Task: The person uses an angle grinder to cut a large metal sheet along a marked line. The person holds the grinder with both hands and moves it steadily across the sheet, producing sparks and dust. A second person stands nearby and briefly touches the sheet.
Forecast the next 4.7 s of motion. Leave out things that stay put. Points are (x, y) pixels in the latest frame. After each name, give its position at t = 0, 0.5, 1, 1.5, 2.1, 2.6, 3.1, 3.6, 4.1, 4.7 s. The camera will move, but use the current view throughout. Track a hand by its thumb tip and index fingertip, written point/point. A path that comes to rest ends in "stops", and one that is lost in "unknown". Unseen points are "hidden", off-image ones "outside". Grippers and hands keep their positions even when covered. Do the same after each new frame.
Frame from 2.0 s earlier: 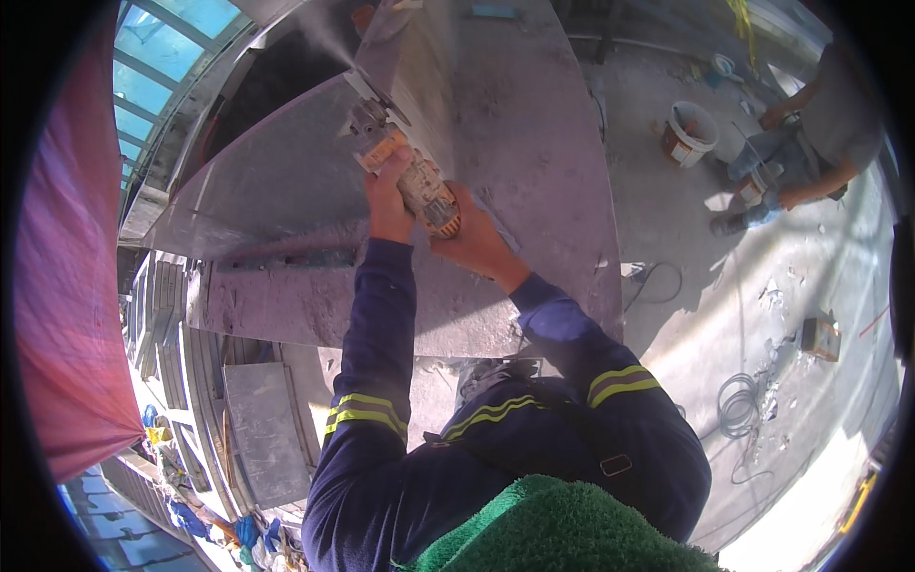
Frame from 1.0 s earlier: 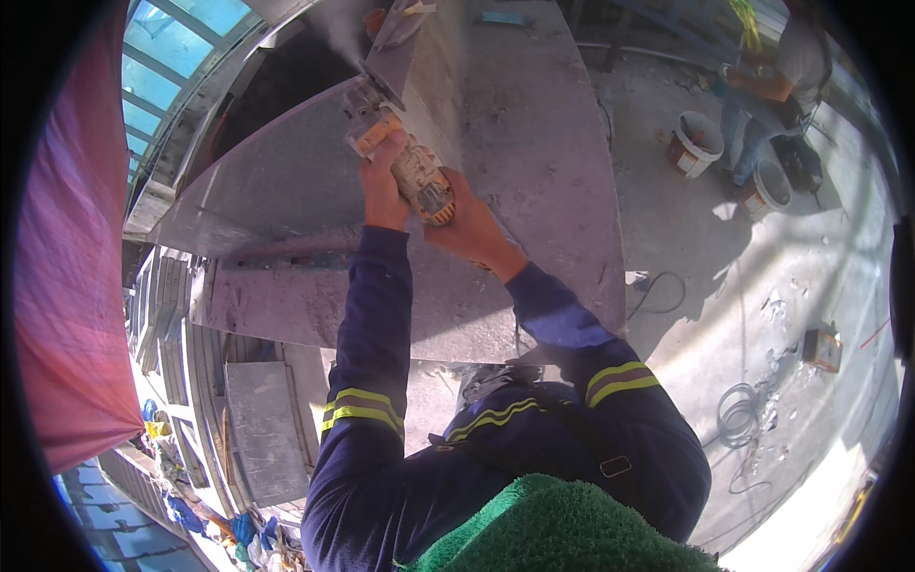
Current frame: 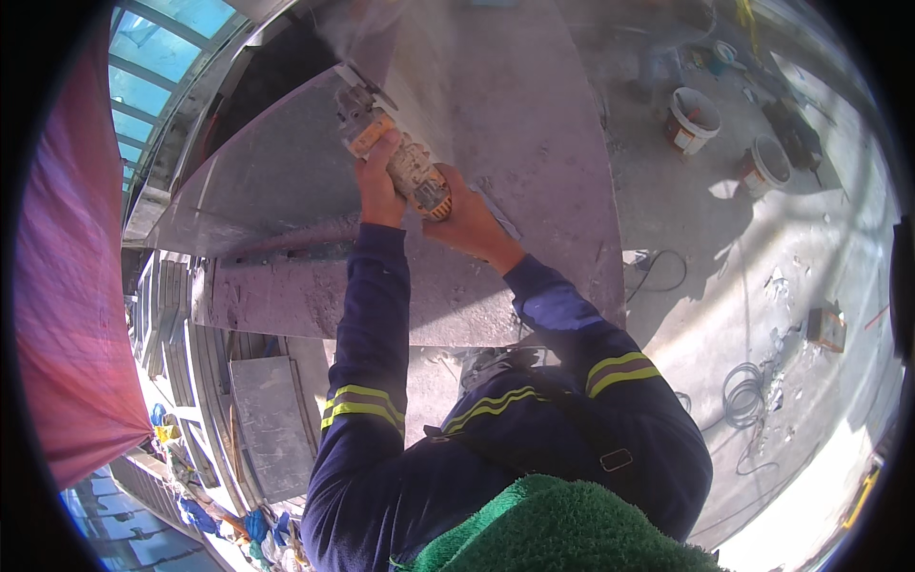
orange angle grinder: (396, 152) (396, 155) (405, 161) (402, 156) (393, 147) (395, 150) (403, 159) (405, 162) (410, 167) (405, 160)
left hand: (389, 134)/(391, 126) (393, 139)/(395, 132) (400, 145)/(401, 137) (396, 139)/(402, 136) (389, 130)/(390, 123) (390, 133)/(391, 127) (398, 140)/(397, 134) (402, 148)/(403, 141) (406, 149)/(408, 145) (399, 142)/(399, 135)
right hand: (425, 228)/(433, 171) (426, 229)/(434, 176) (433, 234)/(441, 181) (432, 230)/(438, 175) (426, 223)/(434, 162) (425, 225)/(433, 167) (431, 231)/(438, 177) (436, 235)/(442, 183) (439, 239)/(446, 185) (434, 233)/(441, 176)

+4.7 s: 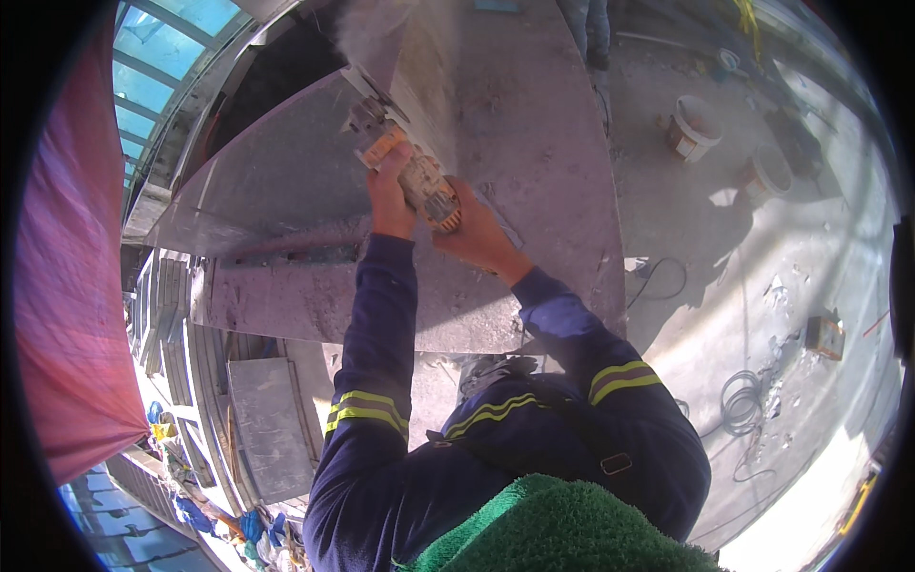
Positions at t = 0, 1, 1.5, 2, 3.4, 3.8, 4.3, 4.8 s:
left hand: (401, 145)/(402, 138) (403, 145)/(401, 137) (408, 152)/(406, 146) (413, 160)/(412, 152) (397, 148)/(395, 142) (403, 148)/(400, 142) (411, 161)/(409, 153) (418, 165)/(417, 158)

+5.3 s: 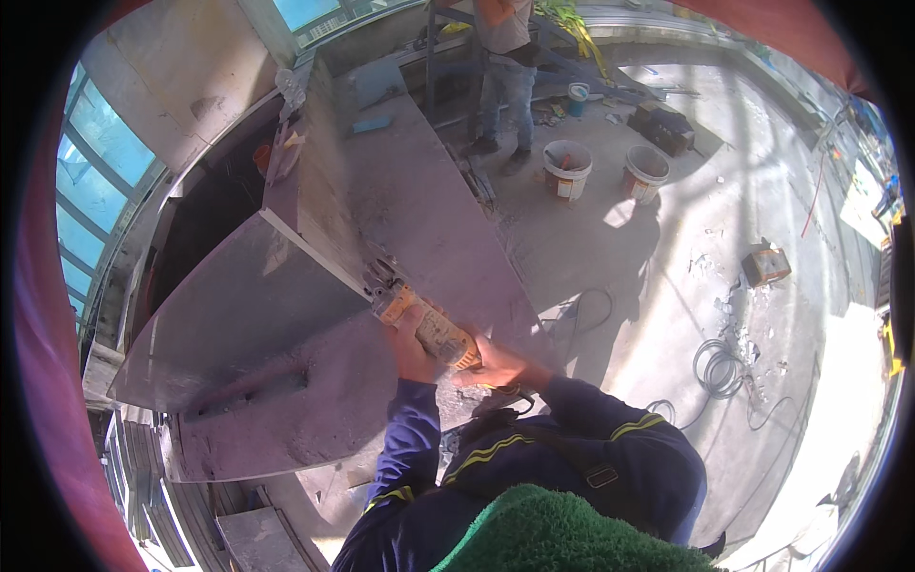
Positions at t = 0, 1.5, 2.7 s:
orange angle grinder: (422, 319) (496, 377) (444, 396)
left hand: (412, 309)/(412, 296) (474, 363)/(494, 346) (403, 389)/(415, 371)
right hand: (456, 376)/(452, 329) (534, 420)/(513, 424) (577, 275)/(581, 176)

